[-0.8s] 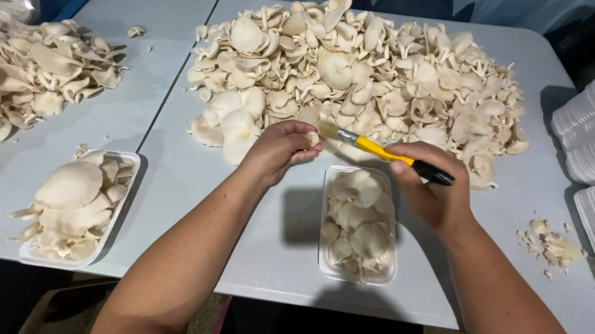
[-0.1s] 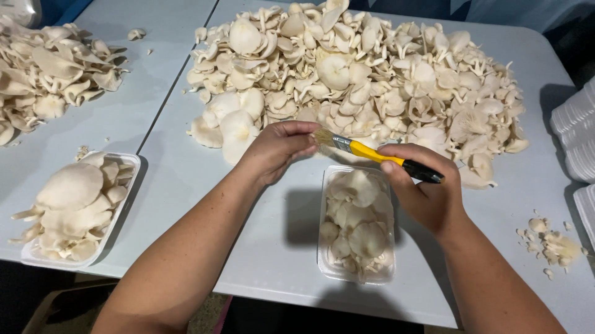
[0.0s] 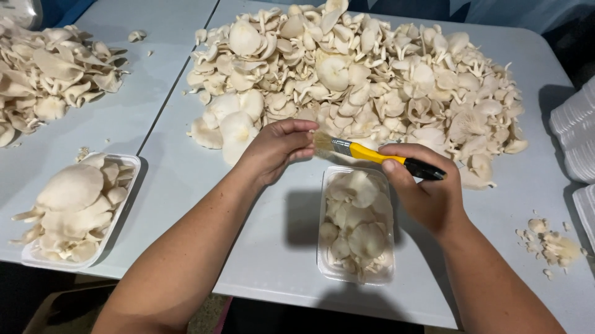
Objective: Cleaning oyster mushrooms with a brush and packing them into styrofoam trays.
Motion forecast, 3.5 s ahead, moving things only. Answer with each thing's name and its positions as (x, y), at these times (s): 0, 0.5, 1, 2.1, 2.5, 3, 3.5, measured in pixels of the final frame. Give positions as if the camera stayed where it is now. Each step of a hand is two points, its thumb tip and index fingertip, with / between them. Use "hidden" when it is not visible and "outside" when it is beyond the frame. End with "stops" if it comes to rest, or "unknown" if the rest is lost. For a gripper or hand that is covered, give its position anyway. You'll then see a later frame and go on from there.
yellow and black brush: (378, 157) (386, 148) (385, 151) (393, 148) (396, 145) (389, 150) (402, 140)
right hand: (389, 157)/(383, 148) (401, 150)/(394, 141) (395, 157)/(391, 148) (401, 154)/(397, 145) (407, 151)/(403, 141) (404, 150)/(398, 141) (420, 139)/(412, 133)

